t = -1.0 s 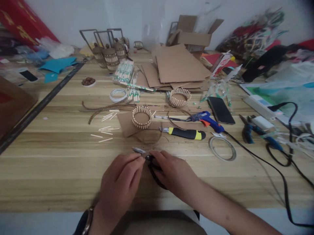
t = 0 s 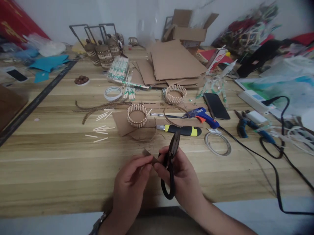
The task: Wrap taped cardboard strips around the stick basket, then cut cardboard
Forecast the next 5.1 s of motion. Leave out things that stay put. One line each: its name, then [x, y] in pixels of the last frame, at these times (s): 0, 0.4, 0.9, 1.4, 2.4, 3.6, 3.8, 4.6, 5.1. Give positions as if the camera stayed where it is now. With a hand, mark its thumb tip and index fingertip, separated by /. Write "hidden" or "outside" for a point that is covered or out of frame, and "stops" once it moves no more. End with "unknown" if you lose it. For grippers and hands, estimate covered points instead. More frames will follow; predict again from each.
black scissors: [170, 164] [170, 181] [158, 183] [159, 185] [158, 186] [159, 195] [160, 196] [160, 197] [154, 197]
short cardboard strip: [150, 157] [145, 154] [145, 154] [145, 154] [146, 156] [149, 164] [149, 164] [151, 166] [148, 166]
left hand: [148, 164]/[155, 160] [145, 161]/[146, 154] [146, 161]/[144, 148] [145, 162]/[144, 146] [145, 164]/[144, 147] [145, 158]/[143, 176] [146, 158]/[143, 176] [149, 161]/[146, 180] [148, 162]/[144, 181]
right hand: [152, 165]/[159, 154] [153, 194]/[159, 170] [154, 201]/[148, 179] [158, 200]/[151, 182] [154, 202]/[156, 192] [159, 217]/[156, 190] [161, 219]/[156, 191] [163, 220]/[156, 192] [156, 219]/[152, 191]

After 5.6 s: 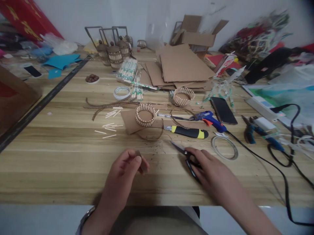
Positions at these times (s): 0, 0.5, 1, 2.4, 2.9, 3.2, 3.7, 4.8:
black scissors: [190, 160] [213, 156] [213, 175] stops
short cardboard strip: [142, 161] [158, 159] [166, 157] [162, 158] stops
thin double-sided tape roll: [224, 147] [224, 147] [224, 147] [227, 144] [229, 146] [227, 145] [242, 144] [199, 172]
left hand: [139, 156]/[141, 165] [155, 159]/[157, 164] [158, 160]/[164, 162] [152, 173]/[165, 168] [154, 172]/[164, 166] [155, 172]/[164, 166] [157, 167]/[164, 166] [162, 177]/[166, 172]
right hand: [191, 162]/[183, 152] [218, 158]/[208, 146] [169, 160]/[170, 167] [226, 148]/[223, 150] [225, 155]/[226, 159] [221, 155]/[221, 157] [232, 158]/[234, 163] [179, 157]/[183, 162]

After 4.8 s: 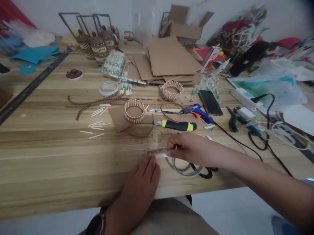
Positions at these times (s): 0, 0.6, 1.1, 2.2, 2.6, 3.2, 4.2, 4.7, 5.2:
short cardboard strip: [155, 153] [152, 152] [152, 153] [152, 153] [154, 151] [155, 152] [162, 161] [160, 166] [160, 163]
thin double-sided tape roll: [187, 164] [177, 160] [177, 160] [177, 160] [178, 161] [181, 164] hidden hidden [184, 153]
left hand: [154, 172]/[158, 166] [156, 174]/[158, 167] [153, 176]/[158, 168] [154, 171]/[154, 161] [148, 163]/[155, 153] [152, 161]/[157, 154] [161, 160]/[167, 165] [162, 163]/[164, 172] [158, 160]/[161, 170]
right hand: [170, 150]/[174, 155] [159, 150]/[163, 154] [158, 150]/[161, 153] [159, 149]/[161, 154] [163, 147]/[165, 155] [165, 149]/[168, 153] [177, 160]/[176, 164] [180, 165]/[175, 170] [181, 168]/[168, 163]

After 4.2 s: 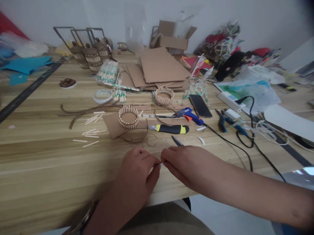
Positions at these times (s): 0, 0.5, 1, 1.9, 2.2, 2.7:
short cardboard strip: [157, 164] [154, 170] [154, 167] [141, 143] [142, 144] [142, 146]
thin double-sided tape roll: hidden hidden [176, 155] [209, 137] stops
left hand: [156, 164]/[161, 169] [156, 166]/[159, 176] [153, 164]/[156, 174] [143, 144]/[145, 143] stops
right hand: [171, 163]/[170, 167] [174, 168]/[169, 173] [174, 170]/[161, 166] [208, 110]/[208, 115] [194, 106]/[201, 107] unknown

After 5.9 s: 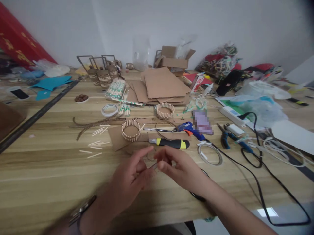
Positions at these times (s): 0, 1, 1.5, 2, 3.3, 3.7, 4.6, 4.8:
short cardboard strip: [154, 165] hidden hidden [292, 133] [143, 151] [143, 153] [143, 157] [144, 158]
white tape backing piece: hidden hidden hidden hidden [143, 149] [143, 152] [144, 160] [145, 161]
left hand: [154, 167]/[154, 150] [196, 202]/[208, 194] [202, 213]/[227, 214] [170, 172]/[171, 169] [143, 151]/[142, 154] [142, 154]/[141, 158] [141, 158]/[142, 161] [140, 158]/[141, 162]

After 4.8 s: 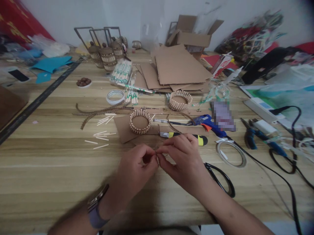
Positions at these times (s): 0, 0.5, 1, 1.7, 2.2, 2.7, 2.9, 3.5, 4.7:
short cardboard strip: [157, 157] [157, 159] [158, 159] [158, 159] [152, 158] [145, 145] [145, 147] [155, 147] [123, 138]
white tape backing piece: [158, 160] [158, 162] [159, 163] [159, 163] [163, 152] [273, 144] [297, 150] hidden hidden
left hand: [152, 156]/[154, 161] [151, 156]/[153, 162] [150, 157]/[153, 163] [150, 158]/[153, 164] [147, 155]/[149, 160] [139, 148]/[131, 142] [138, 146]/[134, 142] [151, 147]/[146, 149] [116, 126]/[113, 125]
right hand: [160, 150]/[158, 154] [159, 150]/[158, 156] [160, 151]/[158, 156] [161, 153]/[157, 156] [169, 148]/[168, 154] [285, 146]/[278, 150] [308, 157]/[298, 154] [176, 164]/[173, 162] [145, 136]/[144, 139]

